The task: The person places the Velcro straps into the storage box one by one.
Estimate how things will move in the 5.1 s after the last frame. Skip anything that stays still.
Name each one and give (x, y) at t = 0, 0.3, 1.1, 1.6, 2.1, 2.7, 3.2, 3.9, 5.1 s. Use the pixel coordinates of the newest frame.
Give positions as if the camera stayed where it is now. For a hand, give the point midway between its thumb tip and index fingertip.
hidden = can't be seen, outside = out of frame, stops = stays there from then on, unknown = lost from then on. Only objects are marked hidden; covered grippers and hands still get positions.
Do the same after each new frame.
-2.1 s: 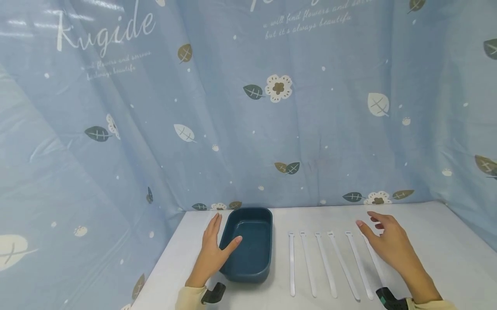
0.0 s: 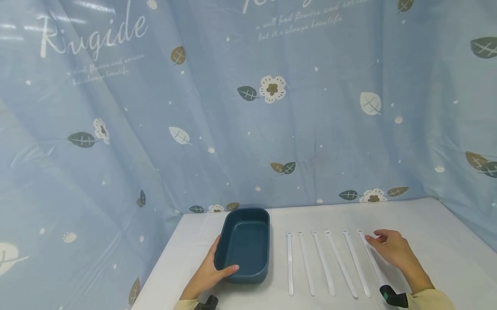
white Velcro strap: (374, 262) (374, 262) (372, 260) (372, 259) (370, 258) (368, 258) (358, 251) (337, 244) (298, 236)
right hand: (373, 239) (373, 244) (371, 252) (370, 253) (369, 251) (370, 247) (365, 240) (350, 234) (308, 223)

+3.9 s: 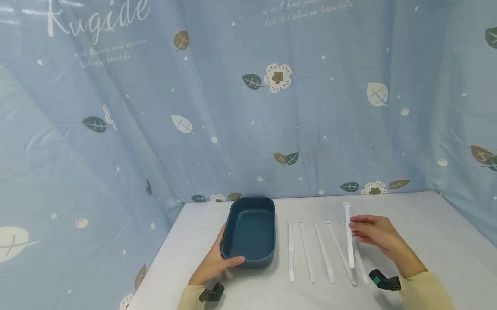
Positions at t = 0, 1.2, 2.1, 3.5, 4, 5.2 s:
white Velcro strap: (349, 235) (309, 224) (281, 222) (253, 224) (249, 224) (242, 228)
right hand: (352, 225) (311, 214) (282, 211) (255, 215) (250, 216) (243, 220)

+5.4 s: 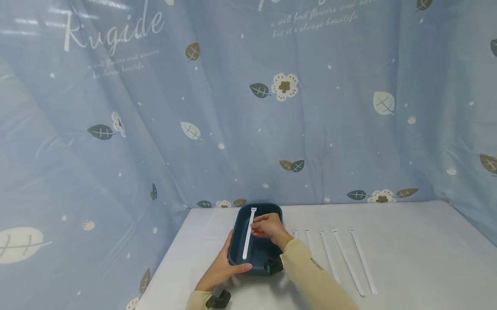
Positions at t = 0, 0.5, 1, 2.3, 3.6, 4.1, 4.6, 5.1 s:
right hand: (249, 226) (248, 228) (248, 230) (245, 235) (257, 208) (287, 201) (319, 202) (343, 206)

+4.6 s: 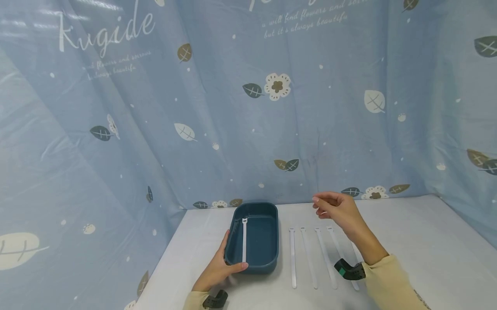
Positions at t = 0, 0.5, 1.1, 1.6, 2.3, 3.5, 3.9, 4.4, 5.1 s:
right hand: (313, 200) (337, 203) (350, 209) (355, 215) (357, 225) (357, 235) (357, 238) (356, 241) (354, 244)

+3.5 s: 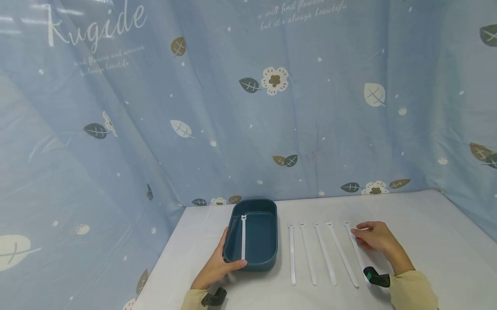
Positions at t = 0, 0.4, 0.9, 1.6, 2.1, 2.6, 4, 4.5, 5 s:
white Velcro strap: (357, 252) (357, 252) (355, 250) (353, 249) (351, 247) (347, 243) (329, 234) (319, 235) (301, 232)
right hand: (357, 232) (357, 234) (356, 238) (354, 241) (353, 239) (352, 236) (340, 228) (332, 224) (320, 217)

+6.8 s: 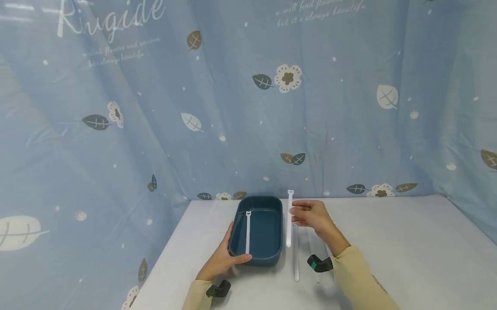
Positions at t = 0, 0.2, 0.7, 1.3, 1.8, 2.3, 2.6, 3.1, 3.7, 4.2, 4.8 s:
white Velcro strap: (290, 219) (287, 218) (280, 217) (273, 216) (267, 219) (262, 221) (259, 222) (257, 222) stops
right hand: (291, 209) (289, 208) (282, 207) (273, 208) (268, 210) (262, 212) (260, 213) (258, 214) stops

